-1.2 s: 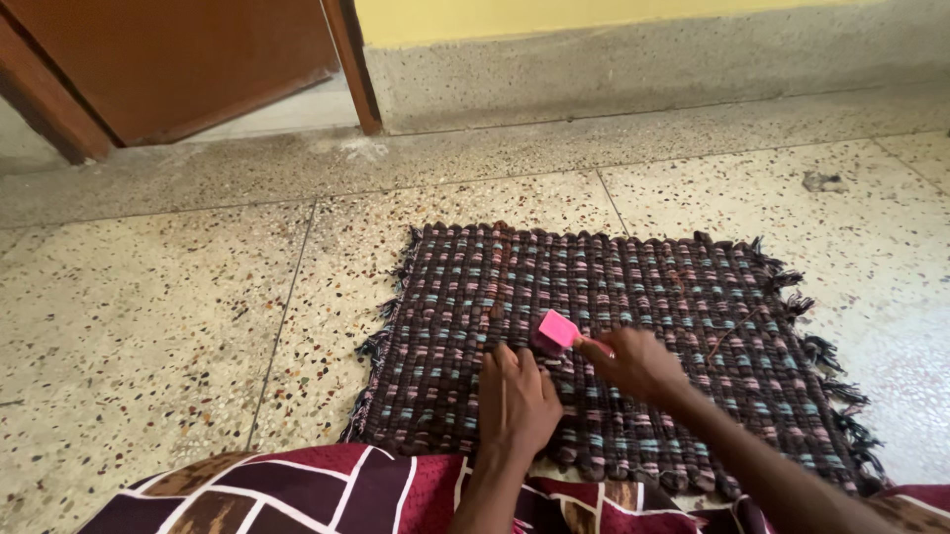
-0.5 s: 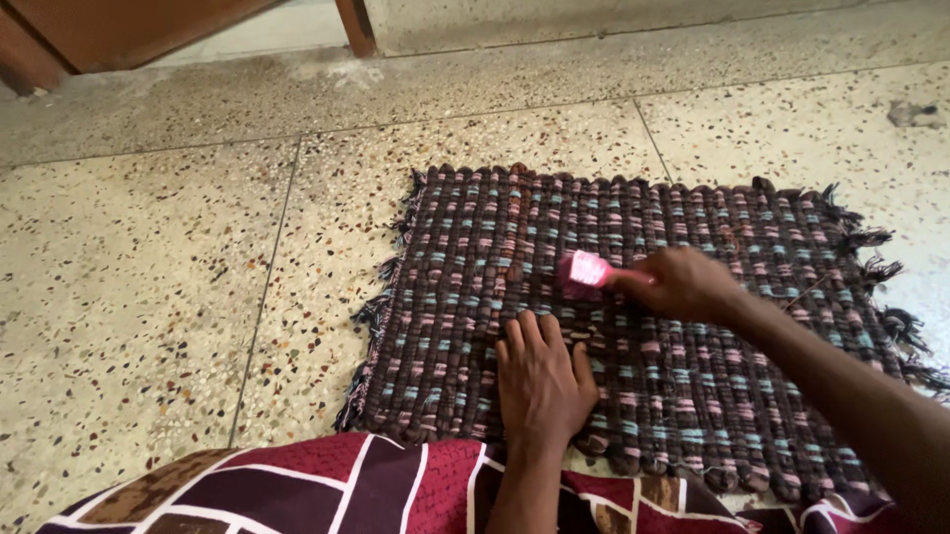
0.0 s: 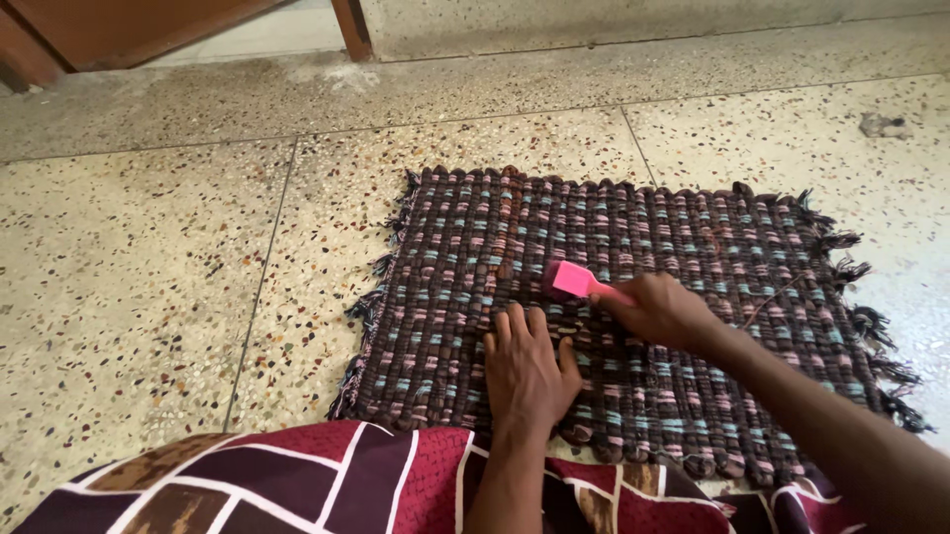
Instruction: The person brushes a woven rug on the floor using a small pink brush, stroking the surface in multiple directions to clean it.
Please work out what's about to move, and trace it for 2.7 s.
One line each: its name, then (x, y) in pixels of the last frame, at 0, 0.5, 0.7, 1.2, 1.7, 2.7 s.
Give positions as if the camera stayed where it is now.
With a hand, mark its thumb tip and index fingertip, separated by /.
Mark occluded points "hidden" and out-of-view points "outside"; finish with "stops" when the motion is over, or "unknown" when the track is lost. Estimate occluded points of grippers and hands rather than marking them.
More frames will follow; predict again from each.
small pink brush: (583, 283) (600, 324) (636, 299) (622, 296) (601, 316) (710, 284)
dark woven rug: (609, 311) (609, 311) (609, 311) (609, 311) (609, 311) (572, 329)
left hand: (564, 338)/(533, 325) (573, 388)/(537, 363) (549, 355)/(511, 325) (536, 364)/(495, 320) (572, 406)/(502, 325) (539, 374)/(525, 327)
right hand: (601, 296)/(623, 324) (622, 346)/(637, 367) (666, 315)/(667, 344) (663, 327)/(651, 347) (646, 337)/(654, 361) (723, 308)/(722, 338)

